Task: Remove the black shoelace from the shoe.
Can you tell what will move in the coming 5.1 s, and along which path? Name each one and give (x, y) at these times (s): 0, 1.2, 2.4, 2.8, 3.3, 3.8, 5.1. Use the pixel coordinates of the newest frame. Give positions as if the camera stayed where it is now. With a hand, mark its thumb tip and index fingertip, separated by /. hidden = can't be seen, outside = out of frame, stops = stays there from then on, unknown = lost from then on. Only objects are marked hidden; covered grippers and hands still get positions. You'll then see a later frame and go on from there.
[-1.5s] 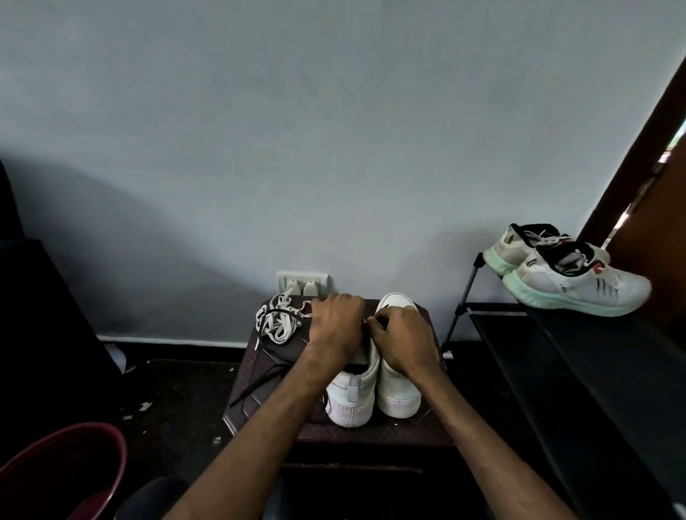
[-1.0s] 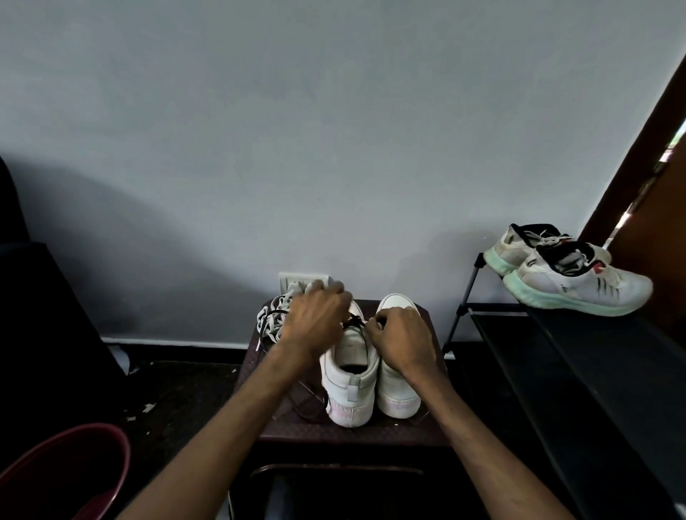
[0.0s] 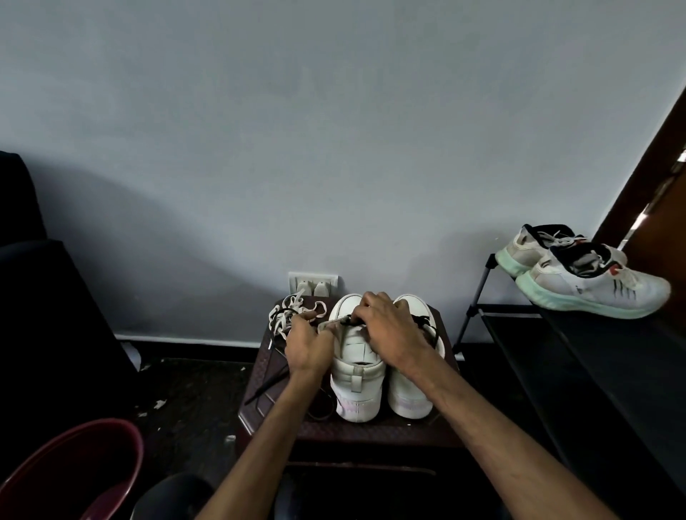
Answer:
black shoelace: (343, 321) (355, 322) (390, 291) (347, 323) (408, 269) (347, 324) (367, 321)
left hand: (331, 326)/(315, 318) (338, 319)/(327, 314) (335, 322)/(327, 313) (335, 324)/(330, 315) (338, 321)/(333, 317) (339, 321)/(329, 319) (359, 316)/(361, 307)
right hand: (365, 326)/(352, 313) (350, 324)/(365, 313) (410, 276)/(415, 289) (358, 316)/(354, 315) (433, 244)/(433, 251) (361, 317)/(355, 314) (371, 326)/(373, 322)

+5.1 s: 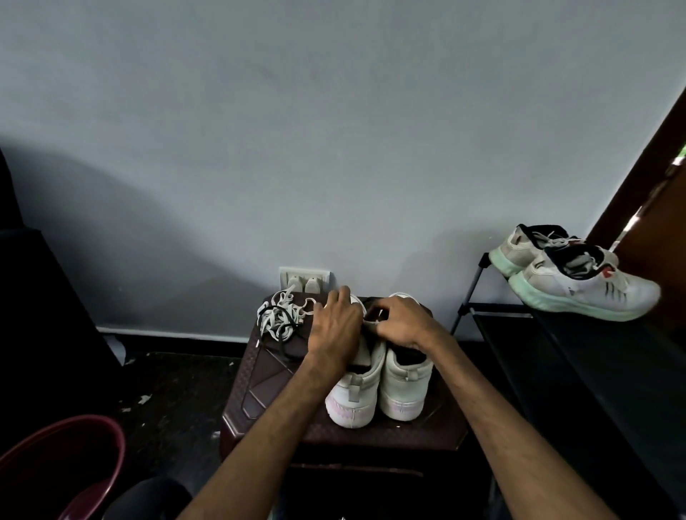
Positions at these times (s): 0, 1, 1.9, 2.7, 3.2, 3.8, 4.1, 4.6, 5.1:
black shoelace: (359, 319) (363, 317) (340, 307) (326, 280) (305, 342) (330, 315) (304, 326) (318, 295) (346, 320)
left hand: (351, 314)/(354, 305) (356, 314)/(358, 293) (321, 300)/(318, 303) (302, 268)/(302, 270) (371, 308)/(371, 302) (310, 307)/(310, 299) (361, 308)/(365, 297) (305, 288)/(303, 291) (355, 334)/(338, 324)
right hand: (364, 325)/(365, 320) (369, 321)/(369, 318) (385, 324)/(393, 322) (380, 315)/(384, 319) (384, 318)/(385, 326) (375, 310)/(383, 318) (376, 309)/(384, 321) (384, 315)/(389, 322) (358, 322)/(345, 308)

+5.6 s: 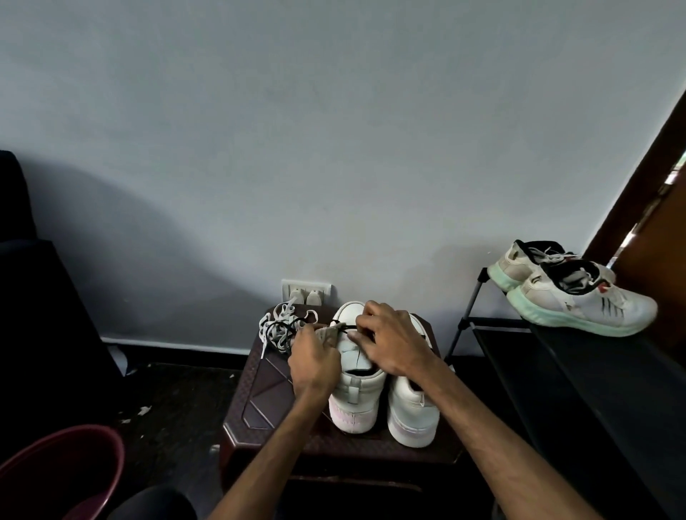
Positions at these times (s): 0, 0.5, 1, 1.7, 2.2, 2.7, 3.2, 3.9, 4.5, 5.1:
black shoelace: (345, 327) (353, 333) (349, 332) (347, 333) (357, 326) (344, 323) (386, 307) (358, 328) (346, 328) (352, 322)
left hand: (333, 330)/(324, 332) (332, 336)/(330, 334) (335, 340)/(330, 333) (335, 341)/(332, 334) (336, 335)/(331, 331) (338, 338)/(332, 333) (333, 337)/(330, 333) (331, 343)/(328, 334) (334, 323)/(334, 314) (340, 327)/(320, 333)
right hand: (347, 332)/(358, 333) (369, 348)/(365, 344) (356, 339)/(350, 330) (361, 330)/(353, 319) (378, 325)/(370, 317) (352, 328)/(350, 315) (393, 307)/(396, 305) (369, 326)/(370, 325) (353, 310)/(360, 298) (373, 332)/(373, 322)

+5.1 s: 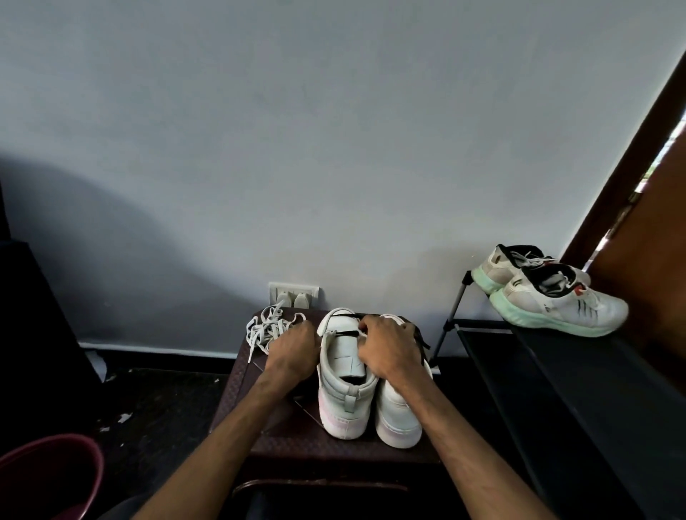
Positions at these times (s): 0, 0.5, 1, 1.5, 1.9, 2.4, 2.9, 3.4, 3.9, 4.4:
black shoelace: (341, 325) (349, 328) (350, 324) (300, 351) (356, 327) (345, 330) (298, 315) (353, 330) (339, 329) (299, 352)
left hand: (329, 330)/(309, 337) (346, 319)/(339, 313) (333, 312)/(329, 317) (352, 320)/(349, 320) (344, 315)/(341, 315) (337, 315)/(337, 308) (264, 288)/(264, 289) (337, 312)/(336, 306) (330, 315)/(323, 307) (277, 288)/(281, 281)

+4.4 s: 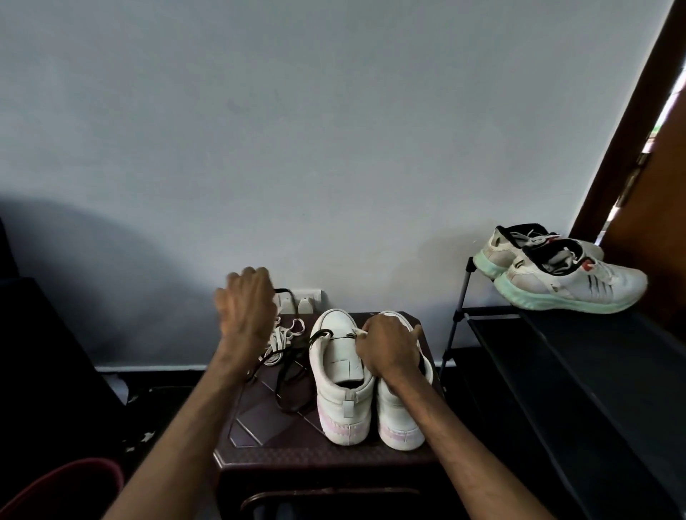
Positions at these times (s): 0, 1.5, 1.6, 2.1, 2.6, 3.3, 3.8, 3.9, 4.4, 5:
black shoelace: (292, 359) (332, 330) (330, 338) (385, 279) (327, 336) (331, 335) (369, 293) (373, 282) (353, 300) (272, 289)
left hand: (263, 296)/(267, 289) (317, 351)/(317, 345) (317, 350)/(316, 347) (315, 348)/(316, 344) (318, 350)/(316, 343) (320, 349)/(319, 340) (322, 324)/(317, 329) (299, 319)/(302, 326) (299, 361)/(296, 362) (290, 296)/(303, 304)
right hand: (364, 331)/(365, 333) (342, 308)/(329, 311) (336, 330)/(332, 325) (399, 253)/(396, 252) (342, 325)/(333, 319) (336, 329)/(331, 321) (379, 250)/(375, 252) (387, 215)/(377, 219) (326, 247)/(321, 261) (254, 203)/(270, 230)

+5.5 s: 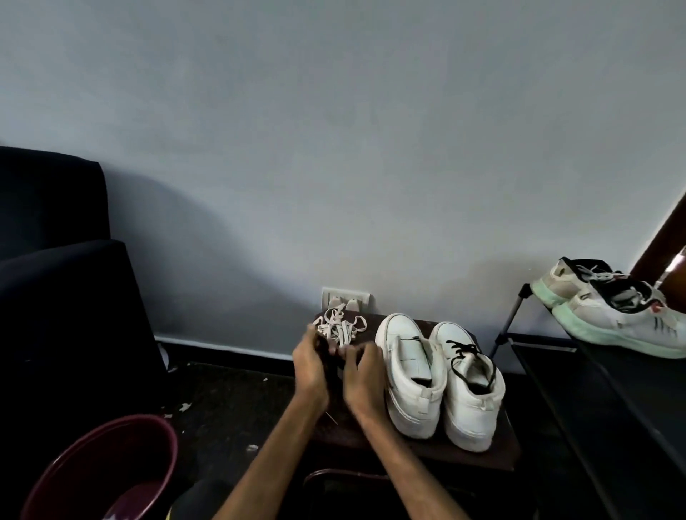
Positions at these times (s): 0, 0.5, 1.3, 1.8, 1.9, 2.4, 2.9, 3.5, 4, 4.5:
white sneaker: (411, 375) (411, 375) (411, 375) (411, 375) (408, 376) (403, 376) (397, 375) (394, 367) stops
black shoelace: (333, 362) (344, 366) hidden hidden hidden hidden hidden (344, 401) stops
black shoelace: (463, 351) (463, 351) (463, 351) hidden hidden hidden (462, 352) (473, 365) (458, 350) (466, 351)
left hand: (315, 325)/(332, 340) (330, 356)/(339, 348) (359, 350)/(351, 333) (372, 371)/(365, 348) (378, 371)/(363, 347) (414, 357)/(401, 337) (442, 340)/(453, 318) (481, 351)/(473, 363) (412, 296)/(392, 299) (461, 361)/(463, 338)
right hand: (350, 348)/(350, 357) (350, 367)/(341, 364) (365, 347)/(354, 345) (419, 313)/(421, 304) (431, 342)/(432, 339) (426, 336)/(422, 343) (472, 364)/(473, 347) (482, 351)/(480, 356) (530, 278)/(523, 292) (475, 367)/(490, 353)

